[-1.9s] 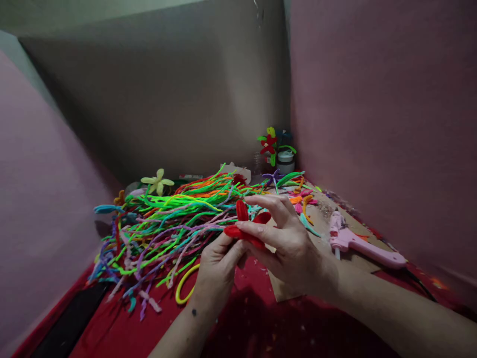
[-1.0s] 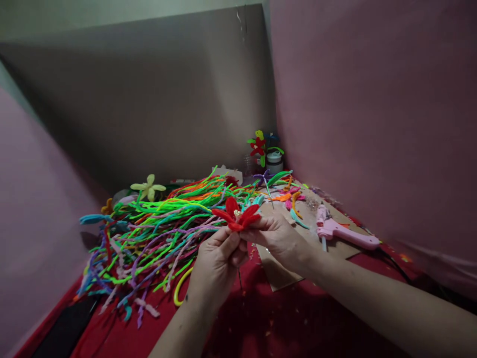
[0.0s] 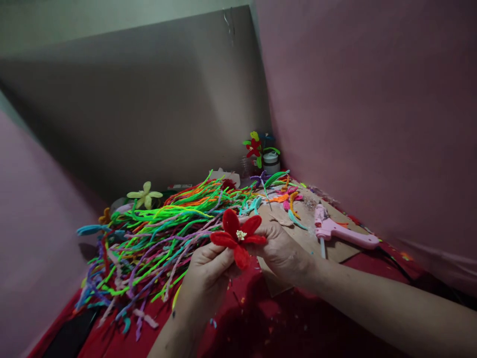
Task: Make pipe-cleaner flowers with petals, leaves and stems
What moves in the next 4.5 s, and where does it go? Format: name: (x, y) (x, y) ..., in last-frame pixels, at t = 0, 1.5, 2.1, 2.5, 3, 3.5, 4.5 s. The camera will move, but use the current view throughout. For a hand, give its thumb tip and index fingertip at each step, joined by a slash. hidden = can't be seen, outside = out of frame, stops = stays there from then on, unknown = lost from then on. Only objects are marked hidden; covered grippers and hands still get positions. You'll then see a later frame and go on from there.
red pipe-cleaner flower: (239, 237) (206, 218) (208, 218) (206, 217) (202, 215) (204, 215) (210, 217)
roll of yellow-green tape: hidden (276, 248) (250, 230) (239, 230) (243, 230) hidden hidden
left hand: (240, 251)/(239, 258) (213, 230)/(215, 236) (216, 229)/(217, 231) (210, 229)/(213, 232) (207, 230)/(210, 230) (209, 228)/(215, 229) (215, 231)/(218, 230)
right hand: (240, 249)/(235, 254) (278, 256)/(267, 238) (247, 240)/(241, 206) (239, 239)/(228, 208) (243, 237)/(228, 221) (245, 231)/(238, 236) (238, 237)/(232, 240)

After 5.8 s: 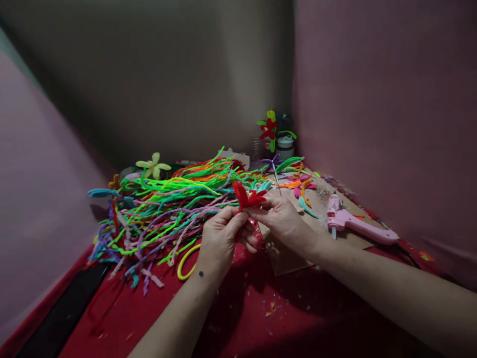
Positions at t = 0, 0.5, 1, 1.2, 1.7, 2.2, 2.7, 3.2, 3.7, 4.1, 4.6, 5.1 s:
left hand: (250, 214)/(249, 222) (238, 210)/(240, 225) (242, 210)/(245, 224) (244, 208)/(247, 217) (253, 222)/(251, 203) (250, 215)/(252, 212) (250, 216)/(248, 215) (247, 213)/(242, 219) (244, 215)/(243, 226) (250, 217)/(251, 223) (246, 219)/(246, 231) (255, 222)/(254, 223)
right hand: (245, 209)/(243, 212) (241, 212)/(234, 208) (247, 213)/(242, 208) (246, 211)/(239, 204) (251, 207)/(251, 206) (252, 207)/(249, 207) (250, 208)/(246, 205) (249, 212)/(247, 205) (248, 216)/(243, 210) (254, 210)/(251, 207) (252, 217)/(246, 205) (254, 208)/(252, 212)

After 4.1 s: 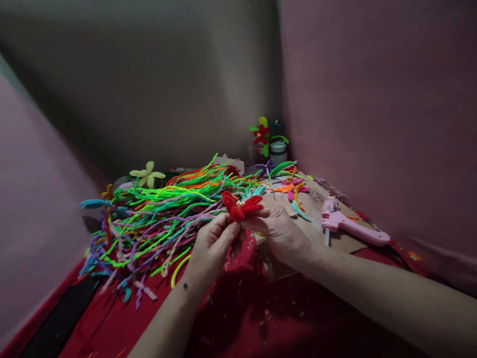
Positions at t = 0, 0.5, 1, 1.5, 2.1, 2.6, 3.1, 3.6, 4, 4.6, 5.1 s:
roll of yellow-green tape: hidden hidden (262, 233) hidden hidden hidden (246, 234) (248, 236) (254, 237) (255, 239) (246, 237)
left hand: (242, 225)/(243, 230) (238, 226)/(239, 238) (247, 229)/(246, 231) (237, 221)/(240, 233) (233, 221)/(234, 239) (231, 221)/(232, 241) (235, 220)/(233, 241) (237, 220)/(240, 236) (237, 223)/(244, 238) (240, 224)/(247, 240) (229, 220)/(234, 238)
right hand: (243, 218)/(241, 215) (242, 225)/(236, 214) (244, 216)/(242, 220) (240, 222)/(234, 219) (235, 221)/(235, 213) (239, 230)/(234, 220) (248, 206)/(250, 185) (243, 205)/(239, 209) (247, 208)/(242, 217) (247, 213)/(244, 221) (250, 210)/(247, 203)

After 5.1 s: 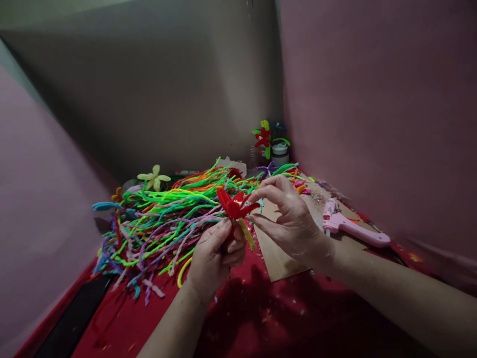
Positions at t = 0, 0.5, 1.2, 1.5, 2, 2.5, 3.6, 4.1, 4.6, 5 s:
red pipe-cleaner flower: (236, 206) (238, 210) (241, 208) (242, 207) (245, 209) (246, 217) (250, 208) (245, 213) stops
roll of yellow-green tape: (248, 238) (250, 244) (247, 234) (255, 237) (268, 241) (267, 249) (270, 241) (273, 252) stops
left hand: (232, 222)/(237, 239) (232, 228)/(238, 248) (236, 227)/(238, 244) (239, 224)/(235, 244) (240, 226)/(242, 248) (239, 235)/(240, 262) (250, 230)/(244, 211) (239, 221)/(231, 218) (236, 220)/(235, 226) (240, 224)/(235, 211)
right hand: (251, 213)/(249, 206) (253, 214)/(246, 222) (242, 244)/(238, 226) (245, 232)/(238, 229) (249, 226)/(246, 219) (249, 237)/(254, 239) (253, 223)/(246, 218) (247, 232)/(241, 222) (252, 226)/(244, 223) (249, 228)/(241, 225)

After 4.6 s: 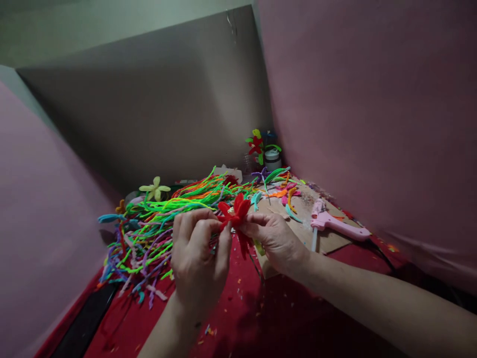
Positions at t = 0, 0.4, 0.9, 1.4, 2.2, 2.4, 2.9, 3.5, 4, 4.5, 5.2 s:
red pipe-cleaner flower: (233, 214) (231, 214) (240, 218) (233, 220) (236, 238) (231, 243) (229, 229) (230, 218) (229, 218) (224, 220) (229, 202)
roll of yellow-green tape: (259, 247) (257, 248) hidden hidden hidden hidden (261, 259) (250, 254) (248, 247) (244, 245) (245, 224)
left hand: (226, 222)/(224, 227) (228, 225)/(223, 213) (242, 218)/(240, 234) (207, 229)/(210, 221) (251, 225)/(245, 232) (236, 224)/(233, 230) (207, 194)/(210, 202) (235, 225)/(221, 196) (243, 245)/(232, 200) (238, 251)/(231, 206) (241, 219)/(239, 218)
right hand: (239, 227)/(233, 224) (236, 227)/(231, 226) (237, 233)/(249, 249) (238, 235)/(230, 236) (234, 259)/(234, 270) (236, 259)/(229, 262) (233, 245)/(227, 241) (228, 237)/(228, 246) (228, 230)/(231, 242) (223, 231)/(218, 233) (230, 205)/(228, 205)

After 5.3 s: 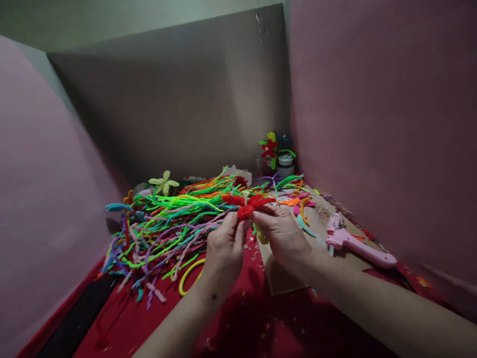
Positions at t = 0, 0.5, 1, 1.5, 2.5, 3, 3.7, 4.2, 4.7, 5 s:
red pipe-cleaner flower: (246, 206) (248, 204) (246, 211) (246, 223) (246, 224) (246, 226) (249, 217) (247, 221) (253, 217) (246, 221)
roll of yellow-green tape: (262, 234) (262, 235) (259, 238) hidden hidden hidden (261, 242) (263, 249) (261, 246) (262, 252)
left hand: (251, 222)/(250, 229) (246, 218)/(251, 233) (248, 224)/(244, 238) (232, 223)/(233, 222) (240, 232)/(248, 235) (255, 240)/(254, 236) (252, 235)/(251, 231) (247, 237)/(250, 246) (255, 235)/(251, 247) (248, 233)/(249, 247)
right hand: (247, 212)/(246, 211) (249, 216)/(252, 224) (248, 219)/(246, 218) (247, 228)/(244, 226) (252, 230)/(247, 236) (246, 236)/(247, 240) (249, 222)/(253, 225) (248, 235)/(253, 236) (250, 226)/(253, 228) (248, 234)/(249, 242)

